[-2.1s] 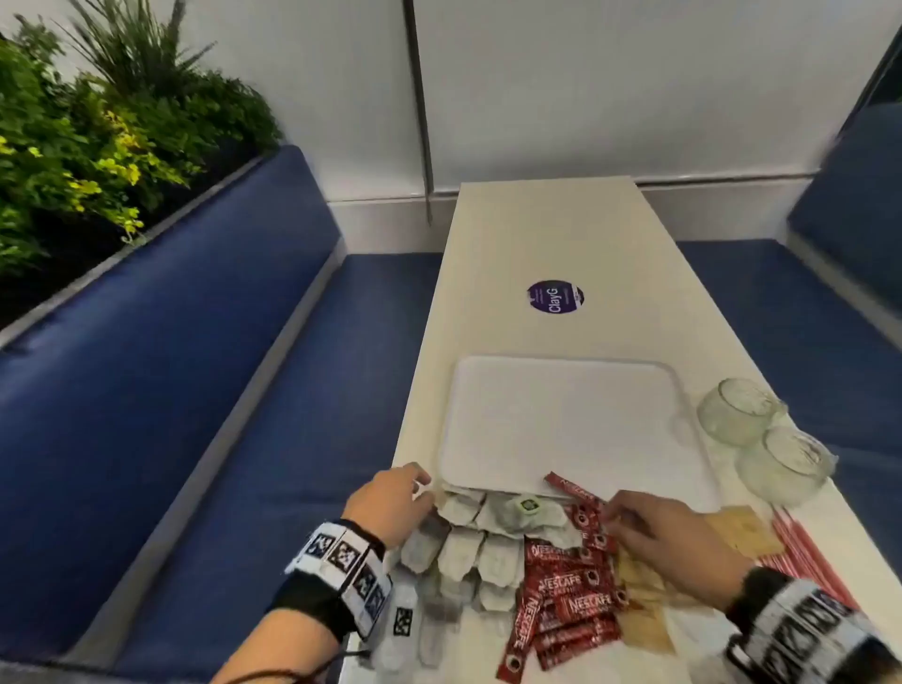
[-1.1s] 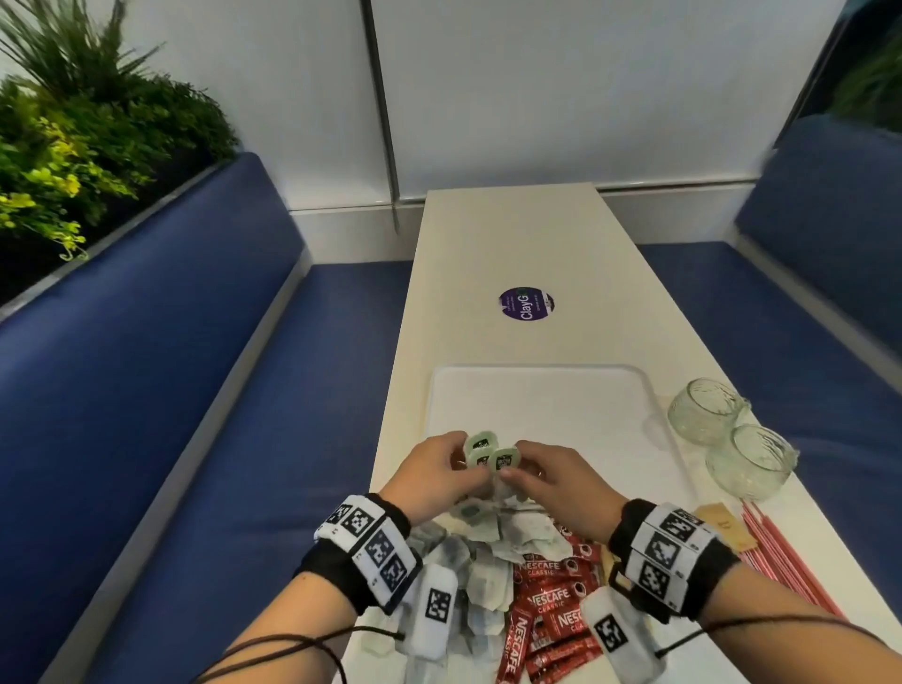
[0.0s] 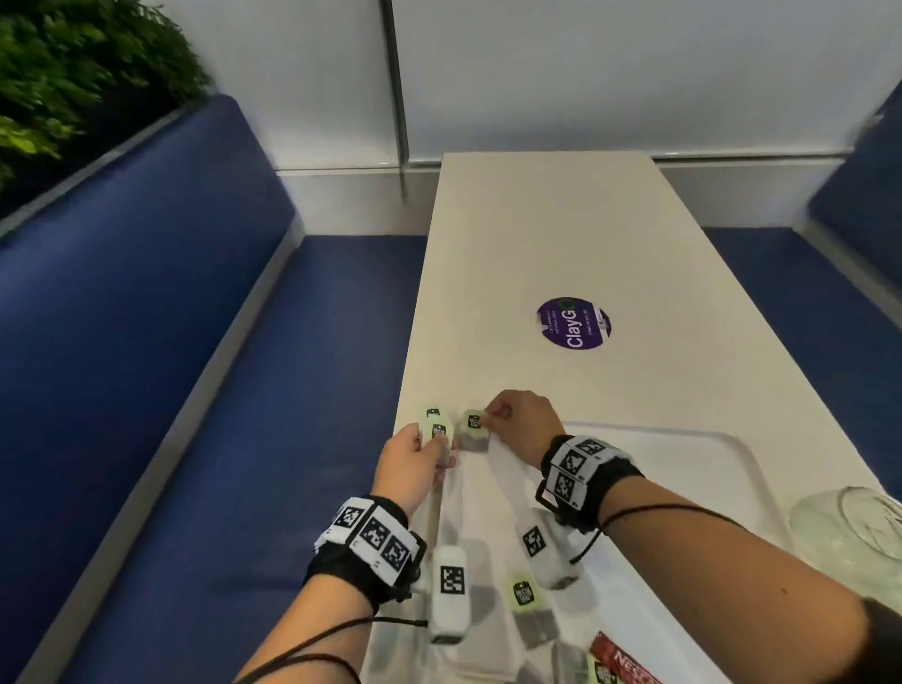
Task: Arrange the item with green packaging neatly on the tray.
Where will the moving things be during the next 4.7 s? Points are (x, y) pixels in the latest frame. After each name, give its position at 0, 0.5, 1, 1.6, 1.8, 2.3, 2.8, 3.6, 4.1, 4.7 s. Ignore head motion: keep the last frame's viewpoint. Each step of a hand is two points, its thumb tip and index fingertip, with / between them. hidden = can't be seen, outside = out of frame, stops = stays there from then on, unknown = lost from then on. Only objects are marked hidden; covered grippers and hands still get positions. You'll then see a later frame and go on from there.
green-tagged tea bag: (438, 436) (453, 439) (467, 433) (445, 426) (453, 426) (468, 419) (468, 416) stops
green-tagged tea bag: (433, 417) (447, 417) (466, 416) (467, 422) (494, 419) stops
green-tagged tea bag: (474, 429) (471, 421) (497, 448) (496, 421) (496, 418) (519, 433) (523, 418) stops
green-tagged tea bag: (530, 608) (530, 608) (530, 608) (530, 608) (530, 608) (530, 608) (530, 608) (532, 612) (561, 633) outside
left hand: (441, 435)/(442, 445) (461, 440)/(464, 435) (465, 421)/(484, 433) (436, 430)/(448, 435) (432, 422)/(445, 425) (481, 430)/(466, 414) (460, 440)/(464, 420) (538, 642)/(519, 586) outside (518, 667)/(507, 648)
right hand: (484, 417)/(488, 419) (474, 408)/(478, 409) (513, 431)/(517, 439) (512, 404)/(516, 412) (505, 398)/(514, 403) (526, 427)/(537, 436) (529, 411)/(542, 422) (542, 607)/(537, 570) (569, 617)/(563, 601) (584, 671)/(576, 664)

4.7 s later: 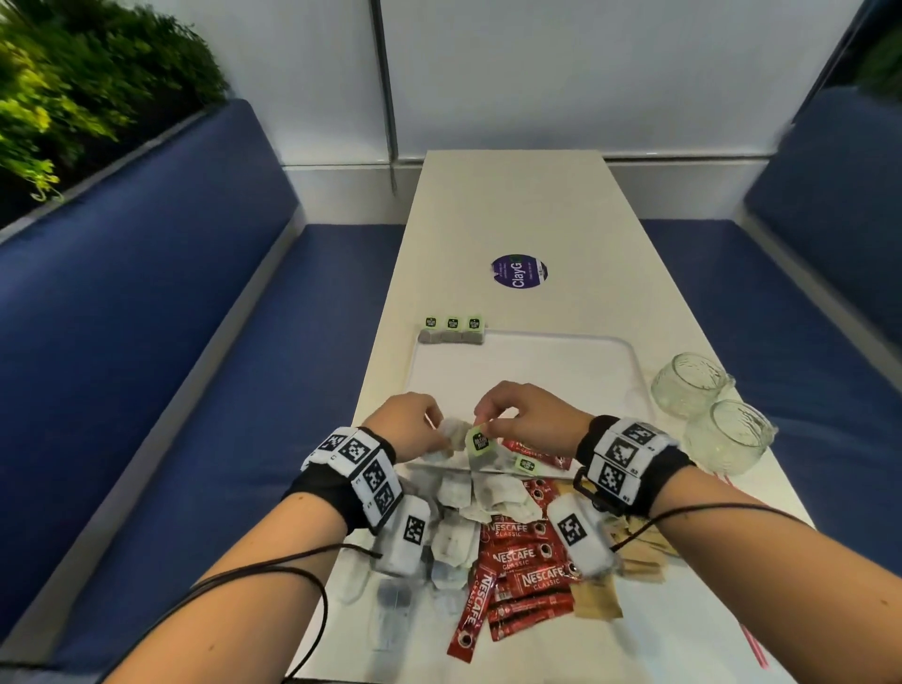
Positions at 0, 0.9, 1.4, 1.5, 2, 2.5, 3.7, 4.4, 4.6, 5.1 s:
green-tagged tea bag: (481, 447) (442, 374) (440, 354) (437, 354) (433, 330) hidden (448, 335) stops
green-tagged tea bag: (454, 433) (422, 341) (419, 350) (407, 342) (401, 343) (432, 334) (459, 337) hidden hidden hidden
green-tagged tea bag: hidden hidden (401, 339) (390, 331) (384, 333) (402, 321) (407, 335) (429, 322) (442, 319) (445, 324)
left hand: (445, 436)/(440, 428) (423, 338)/(434, 341) (407, 339)/(407, 348) (397, 332)/(400, 336) (389, 338)/(398, 333) (411, 323)/(415, 324) (405, 331)/(421, 330) (436, 319)/(424, 311) (450, 317)/(435, 315) (440, 324)/(442, 319)
right hand: (483, 428)/(479, 427) (448, 361)/(444, 363) (443, 342)/(444, 343) (443, 340)/(445, 342) (439, 316)/(440, 317) (435, 324)/(443, 330) (461, 325)/(465, 328) (437, 320)/(442, 325) (447, 315)/(454, 322) (451, 318)/(455, 319)

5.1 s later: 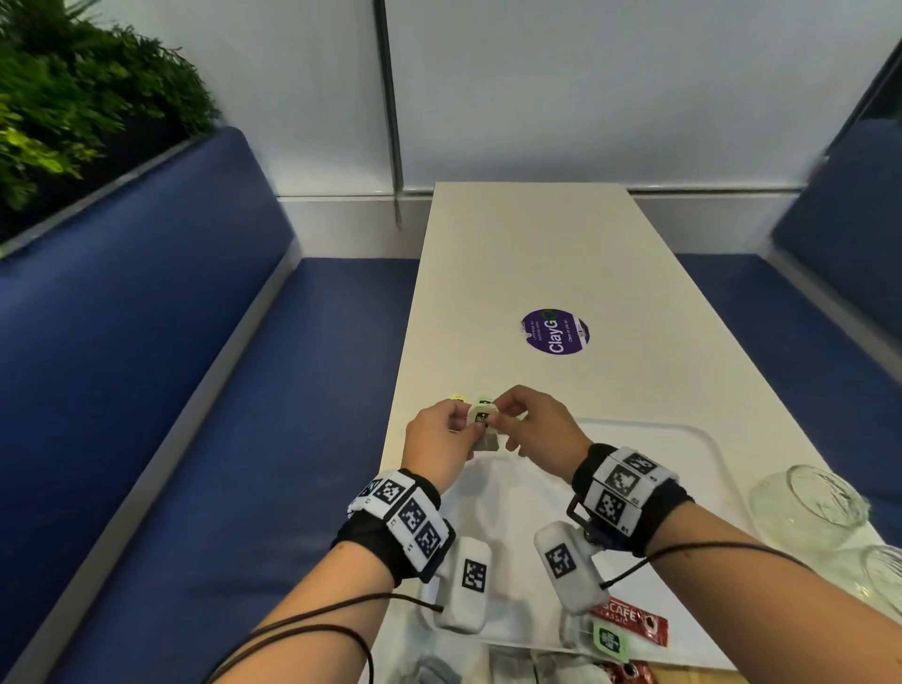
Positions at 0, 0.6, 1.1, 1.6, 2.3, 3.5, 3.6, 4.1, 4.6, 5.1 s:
green-tagged tea bag: (596, 636) (596, 636) (596, 636) (596, 636) (589, 631) (549, 612) (537, 614) (496, 611) (491, 614) (518, 637)
green-tagged tea bag: (483, 423) (456, 423) stops
green-tagged tea bag: hidden hidden hidden hidden hidden hidden hidden hidden outside (572, 672)
left hand: (477, 423)/(481, 418) (461, 433)/(458, 413) (461, 439)/(458, 420) (475, 461)/(465, 434) outside (555, 635)/(540, 570) (577, 663)/(553, 587) (515, 638)/(532, 650) (517, 656)/(516, 656) outside/(540, 654)
right hand: (491, 415)/(495, 414) (524, 414)/(525, 418) (522, 409)/(522, 412) (525, 457)/(530, 449) (609, 647)/(608, 621) (552, 609)/(552, 588) (545, 614)/(545, 598) outside/(566, 648) outside/(566, 673) (580, 651)/(576, 659)

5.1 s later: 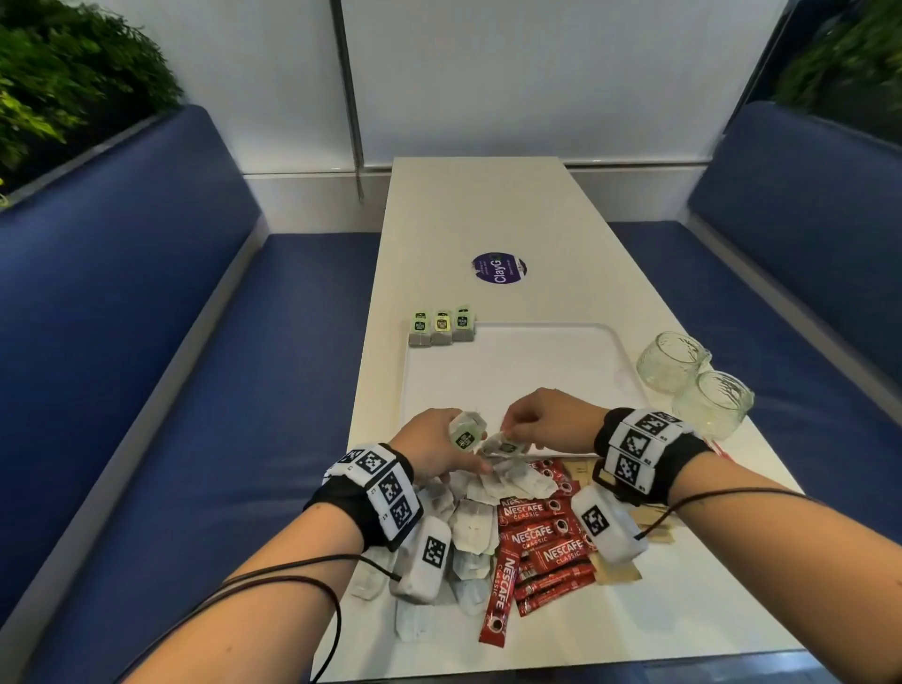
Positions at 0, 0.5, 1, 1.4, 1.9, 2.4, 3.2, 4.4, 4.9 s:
green-tagged tea bag: (467, 434) (459, 421) (464, 418) (476, 413) (435, 356) (418, 349) (425, 336) (407, 338) (412, 330)
green-tagged tea bag: hidden hidden hidden (513, 442) (478, 361) (463, 333) hidden hidden hidden
green-tagged tea bag: (503, 448) (502, 452) hidden hidden hidden hidden (441, 339) (431, 348) (450, 347)
left hand: (494, 468)/(482, 442) (493, 442)/(477, 429) (476, 436)/(481, 439) (500, 437)/(495, 429) (458, 355)/(453, 362) (427, 350)/(432, 351) (444, 341)/(443, 345) (426, 332)/(423, 340) (409, 324)/(408, 328)
right hand: (508, 433)/(506, 442) (505, 445)/(507, 443) (540, 511)/(527, 473) (510, 429)/(514, 428) (480, 351)/(478, 350) (465, 328)/(467, 323) (437, 328)/(437, 325) (436, 338)/(437, 335) (452, 336)/(451, 335)

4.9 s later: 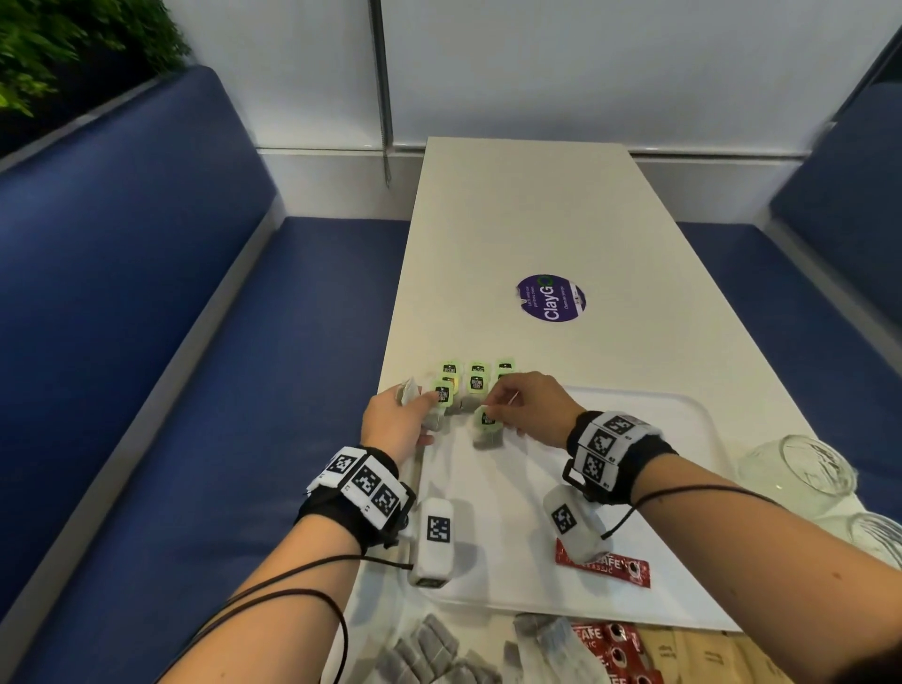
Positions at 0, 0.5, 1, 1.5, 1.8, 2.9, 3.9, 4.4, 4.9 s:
green-tagged tea bag: (438, 399) (444, 408) (461, 428) (448, 407) (453, 404) hidden hidden hidden hidden
green-tagged tea bag: (486, 424) (478, 397) hidden hidden hidden hidden hidden hidden hidden
green-tagged tea bag: (410, 394) (406, 399) (399, 402) (399, 408) (406, 399) (469, 395) (456, 400) (480, 404) (485, 428)
left hand: (436, 393)/(433, 399) (440, 402)/(434, 400) (436, 408)/(432, 407) (397, 413)/(411, 413) (409, 401)/(419, 406) (476, 399)/(486, 408) (460, 394)/(451, 401) (485, 394)/(471, 395) (453, 421)/(464, 411)
right hand: (490, 410)/(490, 409) (477, 385)/(479, 371) (460, 408)/(465, 413) (449, 389)/(449, 392) (445, 378)/(448, 367) (493, 387)/(499, 378) (481, 377)/(486, 366) (474, 381)/(485, 391) (490, 414)/(498, 418)

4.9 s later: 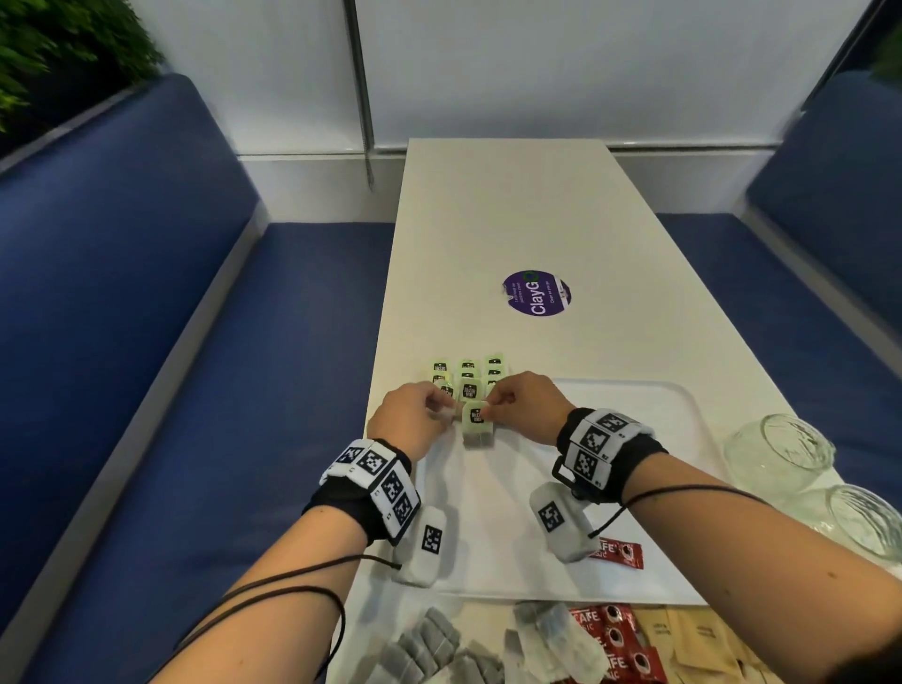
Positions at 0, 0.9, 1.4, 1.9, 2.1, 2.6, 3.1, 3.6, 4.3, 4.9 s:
green-tagged tea bag: (478, 423) (475, 399) stops
green-tagged tea bag: hidden hidden hidden hidden hidden (495, 620) (496, 612) (494, 574) (503, 534) (474, 536)
bunch of tea bags: hidden hidden hidden (422, 642) (433, 636) (475, 613) (481, 599) (468, 566) (426, 546) (438, 519)
left hand: (445, 417)/(456, 407) (465, 422)/(472, 419) (475, 461)/(473, 444) outside/(415, 615) (416, 673)/(410, 636) (490, 635)/(469, 605) (498, 625)/(499, 590) (493, 564)/(504, 573) (470, 563)/(463, 536) (473, 519)/(478, 530)
right hand: (482, 409)/(490, 413) (496, 420)/(501, 400) (500, 474)/(509, 457) (501, 640)/(512, 628) (519, 645)/(527, 635) (482, 652)/(476, 591) (492, 659)/(487, 653) (483, 602)/(471, 612) (512, 520)/(531, 539) (489, 529)/(479, 538)

